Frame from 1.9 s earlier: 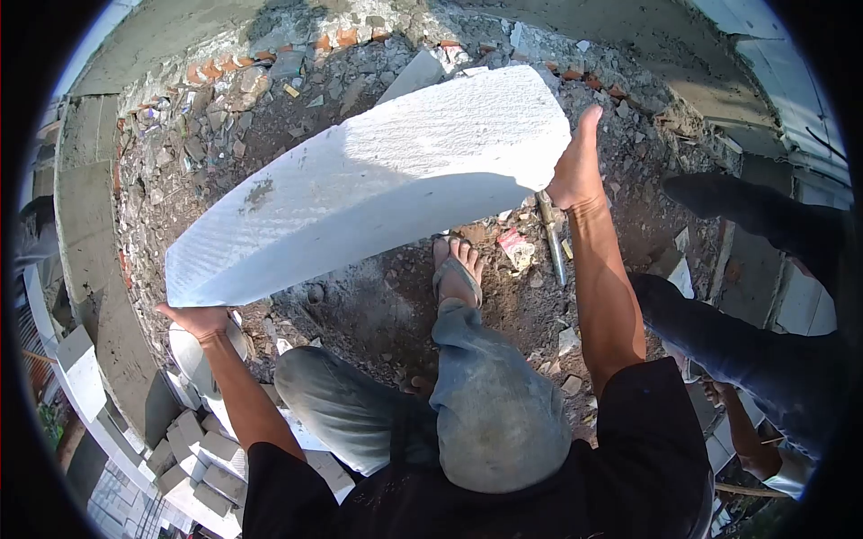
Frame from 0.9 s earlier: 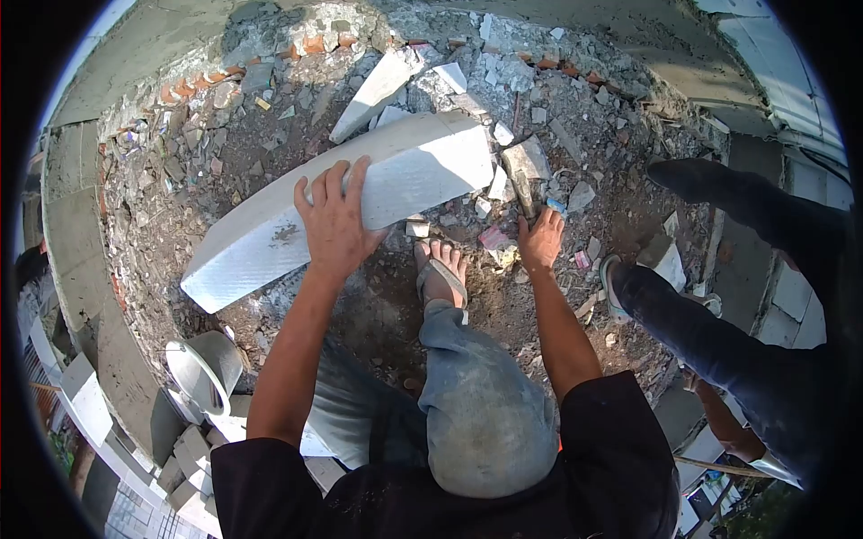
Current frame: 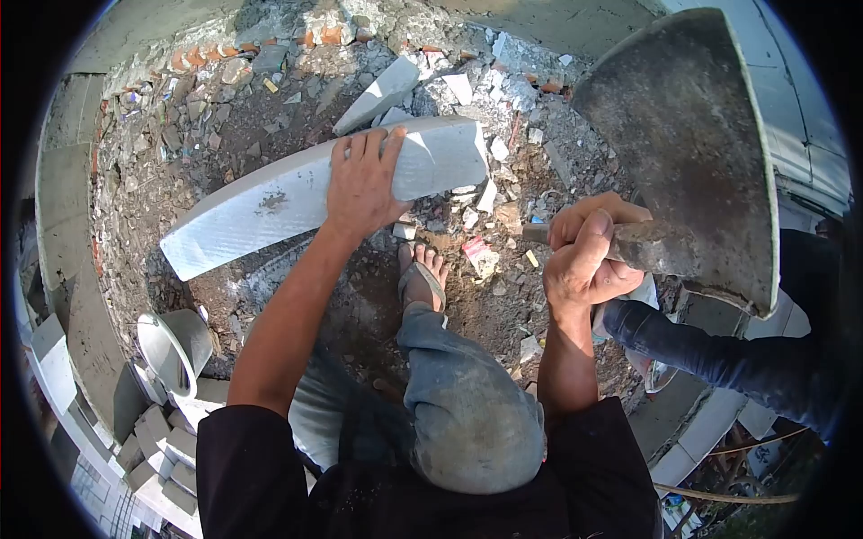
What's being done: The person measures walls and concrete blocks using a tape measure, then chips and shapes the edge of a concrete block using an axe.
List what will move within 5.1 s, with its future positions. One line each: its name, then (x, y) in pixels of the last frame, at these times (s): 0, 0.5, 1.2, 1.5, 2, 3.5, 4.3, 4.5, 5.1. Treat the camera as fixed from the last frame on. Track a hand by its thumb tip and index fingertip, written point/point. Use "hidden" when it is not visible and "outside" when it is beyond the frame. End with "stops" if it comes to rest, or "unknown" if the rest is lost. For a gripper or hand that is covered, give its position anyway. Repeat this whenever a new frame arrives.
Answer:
broad-bladed metal axe: (667, 232) (662, 248) (495, 196) (656, 337) (673, 313) (679, 214) (493, 171) (682, 234) (573, 230)
left hand: (406, 197)/(401, 130) (405, 198)/(402, 128) (407, 197)/(404, 128) (408, 196)/(408, 127) (407, 194)/(404, 125) (407, 198)/(401, 127) (408, 219)/(411, 164) (405, 227)/(412, 173) (412, 217)/(413, 157)
right hand: (597, 215)/(582, 222) (594, 227)/(578, 228) (497, 221)/(509, 215) (603, 294)/(591, 276) (640, 272)/(619, 266) (681, 262)/(600, 214) (498, 182)/(496, 207) (671, 289)/(596, 216) (559, 246)/(523, 233)

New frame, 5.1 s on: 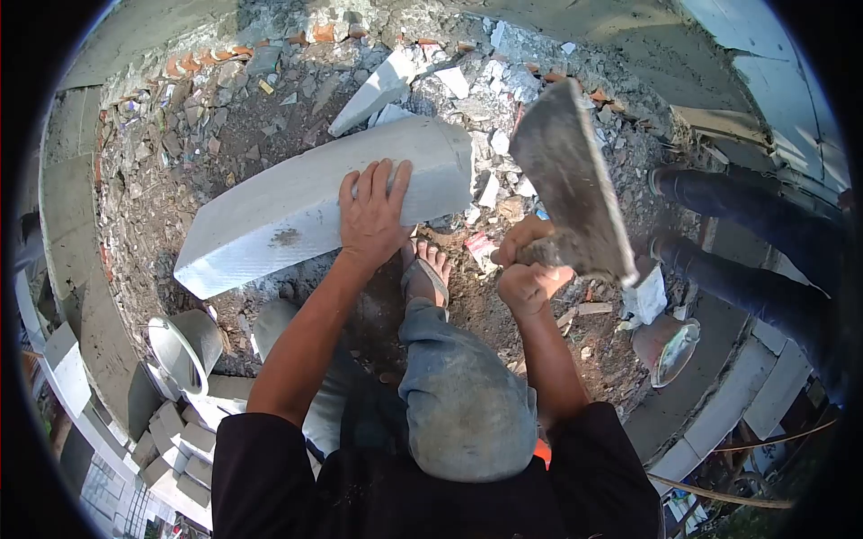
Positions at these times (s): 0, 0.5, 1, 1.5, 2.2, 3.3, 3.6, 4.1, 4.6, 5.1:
long white concrete block: (321, 202) (313, 182) (309, 180) (295, 168) (285, 157) (290, 153) (303, 167) (309, 170) (313, 179) (316, 178)
broad-bladed metal axe: (569, 236) (712, 284) (704, 307) (662, 301) (462, 156) (462, 153) (753, 207) (666, 143) (638, 136) (617, 133)
left hand: (409, 218)/(406, 160) (396, 191)/(391, 118) (391, 184)/(391, 111) (382, 168)/(380, 95) (377, 158)/(370, 86) (378, 158)/(374, 88) (390, 173)/(385, 102) (390, 185)/(389, 112) (395, 198)/(393, 128) (397, 202)/(394, 130)
right hand: (550, 257)/(518, 238) (690, 331)/(623, 251) (696, 350)/(637, 271) (636, 336)/(580, 266) (459, 177)/(466, 201) (465, 165)/(470, 182) (757, 259)/(679, 177) (684, 183)/(596, 166) (651, 167)/(575, 163) (620, 162)/(565, 164)

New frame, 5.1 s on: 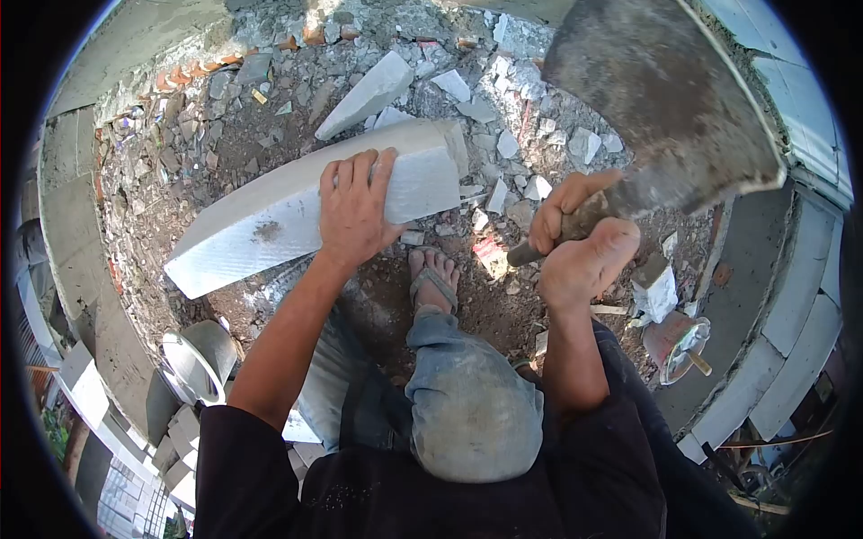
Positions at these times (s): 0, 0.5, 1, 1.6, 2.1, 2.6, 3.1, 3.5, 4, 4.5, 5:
long white concrete block: (314, 206) (315, 201) (327, 204) (323, 197) (324, 194) stops
broad-bladed metal axe: (634, 186) (626, 203) (608, 203) (669, 267) (668, 262) (682, 220) (649, 209) (634, 181) (670, 214) (662, 192) (590, 133)
right hand: (633, 234)/(573, 209) (612, 239)/(560, 225) (616, 248)/(565, 244) (613, 248)/(563, 264) (662, 268)/(591, 238) (684, 249)/(598, 204) (616, 204)/(559, 197) (605, 180)/(551, 203) (642, 213)/(571, 202) (644, 196)/(573, 200) (568, 145)/(526, 179)

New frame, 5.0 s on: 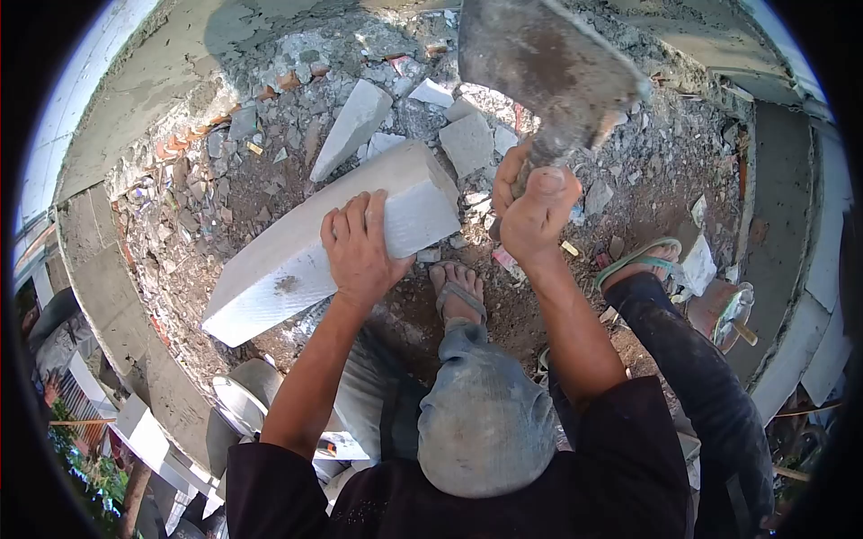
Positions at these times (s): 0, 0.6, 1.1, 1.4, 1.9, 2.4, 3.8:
long white concrete block: (325, 240) (303, 223) (297, 224) (303, 227) (309, 236) (323, 237) (342, 233)
broad-bladed metal axe: (557, 131) (691, 287) (684, 331) (508, 194) (499, 186) (492, 178) (506, 162)
left hand: (405, 249)/(379, 190) (372, 219)/(353, 150) (370, 216)/(349, 145) (377, 221)/(353, 153) (386, 234)/(364, 166) (399, 258)/(375, 199) (408, 259)/(388, 202)
right hand: (529, 156)/(502, 195) (663, 314)/(580, 255) (659, 357)/(587, 274) (512, 228)/(506, 239) (504, 204)/(498, 236) (507, 182)/(506, 227) (519, 175)/(503, 212)

